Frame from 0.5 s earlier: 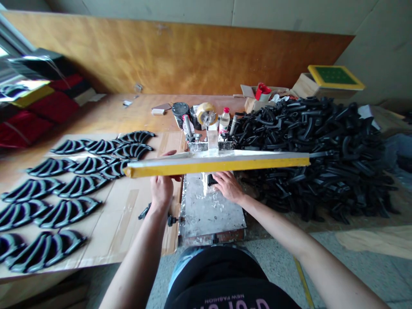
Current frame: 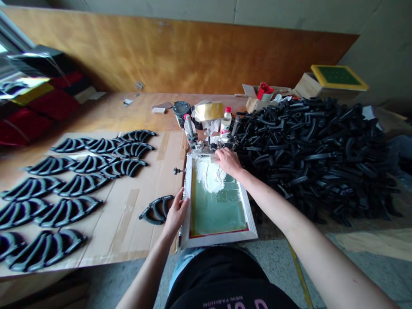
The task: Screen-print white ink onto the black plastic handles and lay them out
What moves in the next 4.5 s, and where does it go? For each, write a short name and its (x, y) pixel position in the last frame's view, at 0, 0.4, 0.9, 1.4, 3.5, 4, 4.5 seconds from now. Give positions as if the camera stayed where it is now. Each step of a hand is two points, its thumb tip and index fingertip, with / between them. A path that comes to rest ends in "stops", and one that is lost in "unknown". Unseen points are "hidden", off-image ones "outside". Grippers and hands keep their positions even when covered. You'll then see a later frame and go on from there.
screen-printing frame with yellow edge: (218, 196) (216, 195) (216, 195) (219, 154) (218, 190) (216, 195) (216, 195)
small ink squeegee: (217, 156) (219, 181) (212, 163) (212, 137) (212, 137) (214, 165) (213, 182)
black plastic handle: hidden hidden hidden (217, 181) (135, 226) stops
left hand: (189, 198)/(184, 190) (189, 198)/(186, 192) (187, 197)/(183, 189) (166, 157)/(178, 154) (173, 179)/(183, 179) (189, 198)/(185, 191) (188, 197)/(186, 191)
right hand: (216, 161)/(214, 155) (220, 186)/(219, 188) (213, 171)/(208, 163) (230, 171)/(230, 168) unknown

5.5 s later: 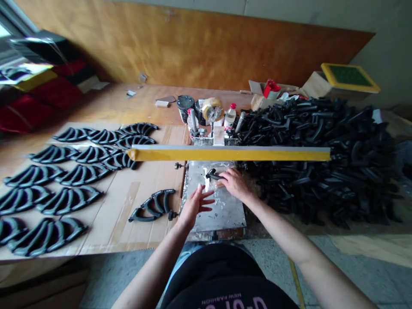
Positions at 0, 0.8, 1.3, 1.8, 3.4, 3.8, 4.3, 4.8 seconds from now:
screen-printing frame with yellow edge: (225, 153) (225, 153) (226, 149) (221, 185) (225, 171) (232, 144) stops
black plastic handle: (214, 175) (129, 223) (126, 230) (126, 230) hidden hidden hidden hidden
black plastic handle: hidden (254, 188) (214, 177) hidden hidden (214, 177) (127, 242) (137, 236)
bunch of nested black handles: (162, 201) (162, 201) (162, 201) (162, 201) (162, 201) (162, 201) (143, 210) (137, 214)
left hand: (200, 181)/(206, 183) (140, 220)/(143, 231) (167, 157)/(174, 162) (169, 177)/(183, 177) (166, 162)/(180, 160) (192, 179)/(198, 179) (123, 237)/(140, 242) (130, 234)/(142, 243)
right hand: (217, 184)/(216, 181) (253, 192)/(258, 194) (220, 182)/(214, 178) (238, 164)/(241, 162) (250, 146)/(248, 145) (221, 180)/(219, 179) (156, 214)/(155, 209) (154, 211)/(156, 205)

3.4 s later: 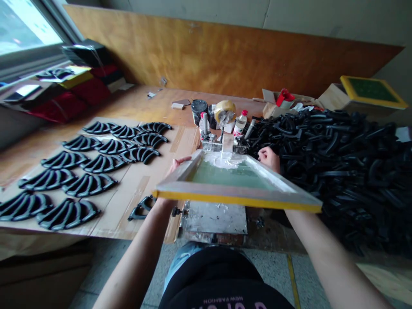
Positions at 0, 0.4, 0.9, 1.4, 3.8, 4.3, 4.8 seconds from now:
screen-printing frame with yellow edge: (230, 175) (240, 150) (240, 150) (240, 150) (240, 150) (240, 150) (225, 156)
black plastic handle: hidden (219, 180) (133, 231) (141, 227) hidden hidden hidden
bunch of nested black handles: (148, 203) (148, 203) (126, 208) (123, 208) (134, 171) stops
black plastic handle: hidden hidden hidden hidden (272, 199) (266, 187) (226, 180)
left hand: (177, 160)/(189, 159) (199, 178)/(204, 179) (130, 226)/(143, 233) (135, 225)/(145, 235) (157, 196)/(144, 189) (163, 193)/(153, 188) (174, 153)/(177, 149)
right hand: (258, 153)/(256, 152) (226, 184)/(224, 182) (161, 209)/(161, 204) (160, 206)/(162, 201) (271, 204)/(267, 201) (255, 189)/(254, 183) (220, 188)/(218, 178)

